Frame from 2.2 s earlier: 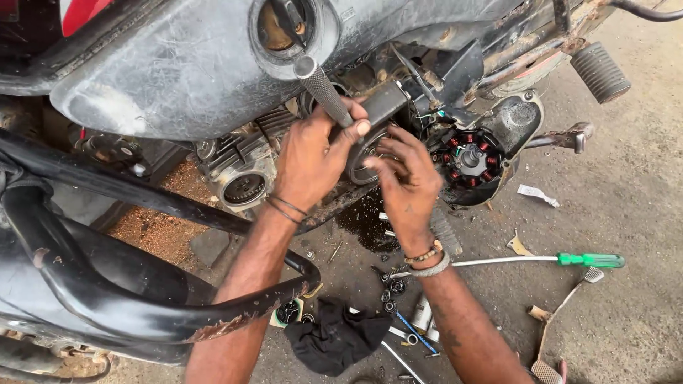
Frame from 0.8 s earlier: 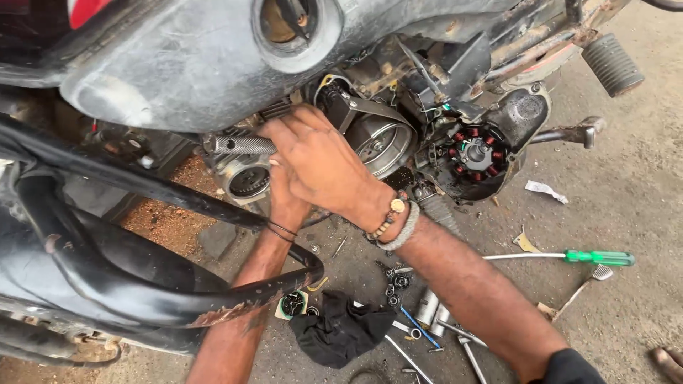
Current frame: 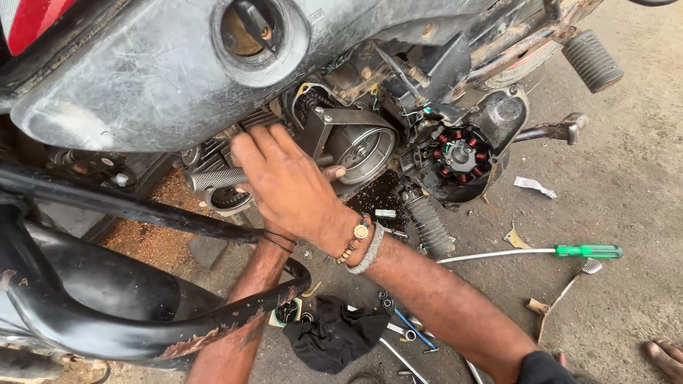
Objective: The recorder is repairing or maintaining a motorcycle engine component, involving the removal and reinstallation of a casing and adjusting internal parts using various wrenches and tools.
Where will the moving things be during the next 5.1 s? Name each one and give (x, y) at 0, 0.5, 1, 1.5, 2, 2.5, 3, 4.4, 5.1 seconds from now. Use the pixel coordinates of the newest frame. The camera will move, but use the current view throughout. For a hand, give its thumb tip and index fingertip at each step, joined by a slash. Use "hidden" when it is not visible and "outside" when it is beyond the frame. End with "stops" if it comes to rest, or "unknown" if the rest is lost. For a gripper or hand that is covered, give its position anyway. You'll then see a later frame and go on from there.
left hand: (322, 180)/(298, 156) (335, 177)/(325, 158) (327, 177)/(317, 160) (319, 178)/(309, 161) (285, 171)/(294, 154) (292, 181)/(297, 167) (334, 183)/(298, 163) (292, 176)/(295, 164) (308, 171)/(297, 155)
right hand: (254, 177)/(239, 146) (257, 186)/(241, 161) (257, 196)/(239, 163) (257, 194)/(237, 162) (261, 189)/(240, 164) (258, 196)/(239, 164) (252, 202)/(223, 168) (237, 199)/(232, 168) (247, 185)/(240, 161)

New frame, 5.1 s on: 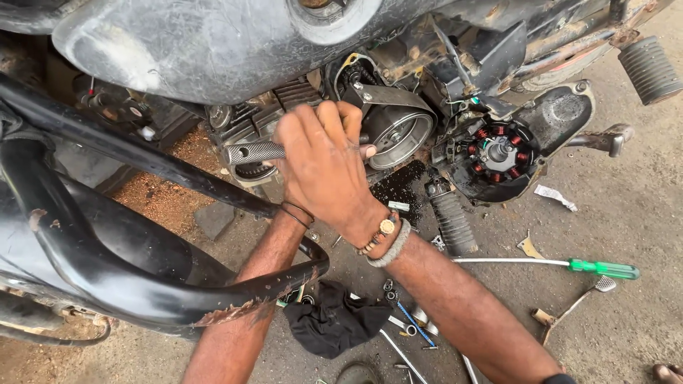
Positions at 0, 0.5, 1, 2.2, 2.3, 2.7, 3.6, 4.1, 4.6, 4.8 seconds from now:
metal band flywheel holder with knurled handle: (350, 128) (342, 131) (345, 131) (342, 136) (342, 135) (340, 138) (336, 137) (333, 131) stops
left hand: (334, 155)/(324, 138) (319, 143)/(329, 136) (363, 153)/(340, 138) (321, 161)/(338, 143) (306, 160)/(329, 144) (328, 177)/(332, 156) (321, 185)/(302, 164) (291, 185)/(309, 166) (326, 183)/(322, 177) (325, 187)/(323, 182)
right hand: (283, 159)/(281, 133) (281, 173)/(271, 137) (295, 176)/(259, 133) (286, 170)/(267, 143) (283, 164)/(265, 137) (285, 183)/(249, 154) (226, 193)/(247, 177) (225, 126)/(241, 136) (237, 180)/(260, 168) (240, 173)/(246, 159)

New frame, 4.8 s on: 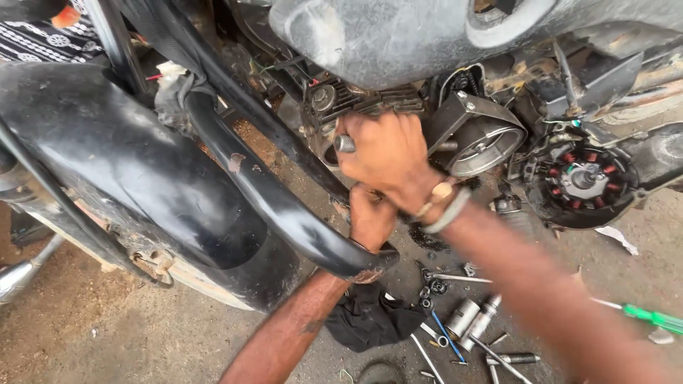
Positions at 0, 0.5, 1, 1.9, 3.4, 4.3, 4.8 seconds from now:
metal band flywheel holder with knurled handle: (434, 139) (416, 162) (436, 136) (433, 142) (446, 145) (438, 154) (438, 153)
left hand: (403, 188)/(400, 183) (410, 183)/(404, 172) (401, 192)/(403, 192) (399, 189)/(400, 183) (404, 199)/(397, 187) (418, 184)/(412, 164) (419, 185)/(413, 170)
right hand: (341, 159)/(347, 148) (343, 168)/(357, 163) (346, 151)/(347, 140) (339, 140)/(344, 132) (351, 147)/(356, 143) (510, 96)/(502, 106) (520, 100)/(516, 97)

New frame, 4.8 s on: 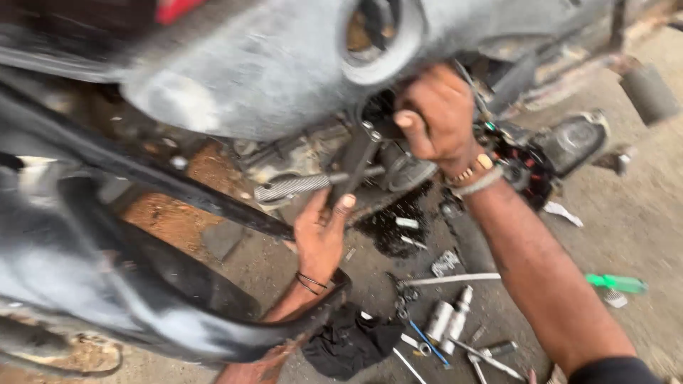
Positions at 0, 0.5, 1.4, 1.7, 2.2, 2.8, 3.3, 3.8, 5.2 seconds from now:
metal band flywheel holder with knurled handle: (354, 169) (348, 171) (357, 151) (360, 161) (377, 172) (356, 188) stops
silver offset ring wrench: (411, 368) (411, 368) (411, 368) (411, 368) (411, 368) (411, 368) (434, 383) (449, 344) (428, 231)
left hand: (349, 201)/(342, 186) (347, 200)/(339, 183) (347, 209)/(342, 209) (348, 212)/(336, 203) (333, 216)/(315, 192) (340, 230)/(335, 208) (364, 205)/(328, 198) (364, 200)/(326, 200) (362, 210)/(326, 206)
right hand: (402, 110)/(406, 103) (405, 120)/(417, 112) (263, 208)/(284, 196) (269, 205)/(283, 199) (261, 208)/(283, 199) (450, 325)/(452, 318) outside (455, 360)/outside (423, 238)/(410, 249)

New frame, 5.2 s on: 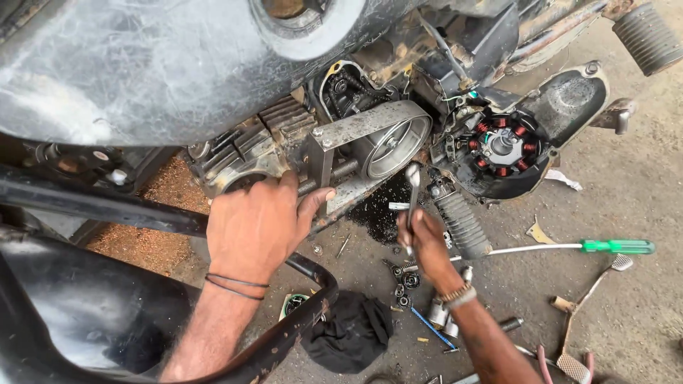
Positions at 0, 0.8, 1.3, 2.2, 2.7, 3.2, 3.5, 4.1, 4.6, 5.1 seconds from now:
silver offset ring wrench: (412, 209) (397, 183) (361, 201) (404, 191) (413, 178) (398, 183) (382, 191) (362, 203) (379, 219) (420, 194)
left hand: (328, 194)/(287, 193) (323, 190)/(279, 198) (320, 187)/(279, 197) (318, 193)/(277, 196) (320, 188)/(278, 194) (317, 185)/(275, 192) (315, 182)/(273, 194) (320, 188)/(281, 186) stops
right hand: (412, 215)/(399, 227) (402, 184)/(389, 207) (366, 209)/(338, 230) (409, 199)/(396, 221) (412, 178)/(409, 190) (404, 186)/(392, 210) (387, 202)/(372, 226) (362, 218)/(332, 243) (379, 226)/(353, 243) (426, 198)/(418, 216)

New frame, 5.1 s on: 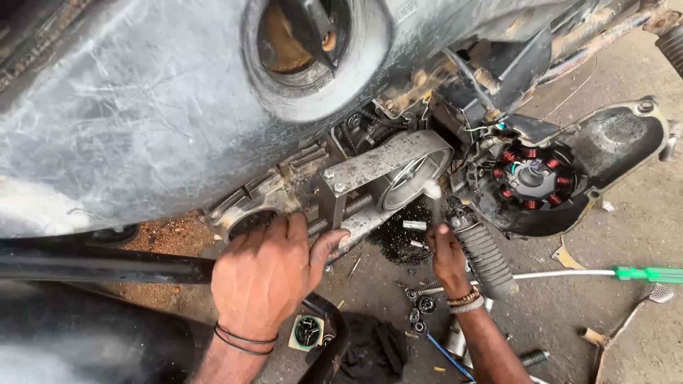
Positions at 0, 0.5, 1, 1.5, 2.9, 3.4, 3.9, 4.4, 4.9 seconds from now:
silver offset ring wrench: (437, 219) (435, 198) (420, 206) (376, 232) (430, 201) (419, 207) (419, 207) (378, 229) (414, 223)
right hand: (443, 224)/(433, 241) (438, 214)/(435, 224) (427, 212)/(418, 234) (375, 249)/(343, 277) (439, 202)/(424, 226) (429, 206)/(415, 229) (428, 216)/(415, 239) (386, 243)/(353, 278) (420, 232)/(403, 258)

